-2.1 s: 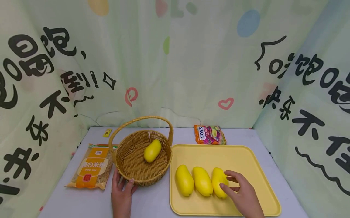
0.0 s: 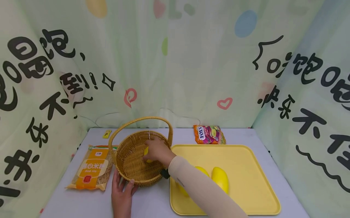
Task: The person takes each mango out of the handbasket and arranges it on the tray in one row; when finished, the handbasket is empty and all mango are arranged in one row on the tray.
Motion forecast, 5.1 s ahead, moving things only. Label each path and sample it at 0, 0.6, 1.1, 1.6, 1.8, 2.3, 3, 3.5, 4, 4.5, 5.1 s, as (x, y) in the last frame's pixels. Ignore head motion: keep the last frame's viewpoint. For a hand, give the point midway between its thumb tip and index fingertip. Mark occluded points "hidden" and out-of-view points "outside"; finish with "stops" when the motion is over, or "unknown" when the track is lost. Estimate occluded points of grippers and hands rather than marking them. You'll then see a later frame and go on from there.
yellow mango: (149, 154) (151, 157) (157, 161) (160, 162) (160, 163) (154, 160) (151, 162) (158, 168) (172, 168) (187, 168) (198, 174)
right hand: (149, 150) (150, 156) (156, 160) (158, 162) (157, 162) (154, 160) (153, 163) (162, 170) (176, 170) (190, 172) (202, 177)

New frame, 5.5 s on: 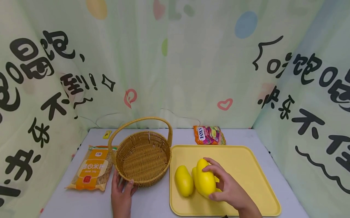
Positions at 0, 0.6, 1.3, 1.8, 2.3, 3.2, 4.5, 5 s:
yellow mango: (206, 178) (223, 181) (235, 178) (239, 176) (236, 178) stops
right hand: (209, 180) (224, 184) (233, 180) (236, 180) (235, 182) (234, 181) (226, 181) (206, 179)

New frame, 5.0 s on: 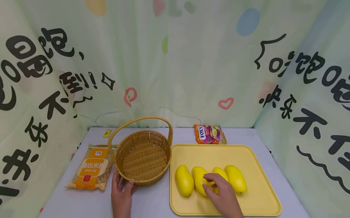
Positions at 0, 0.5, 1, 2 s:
left hand: (129, 171) (131, 173) (162, 168) (169, 154)
right hand: (207, 179) (195, 177) (190, 168) (189, 155)

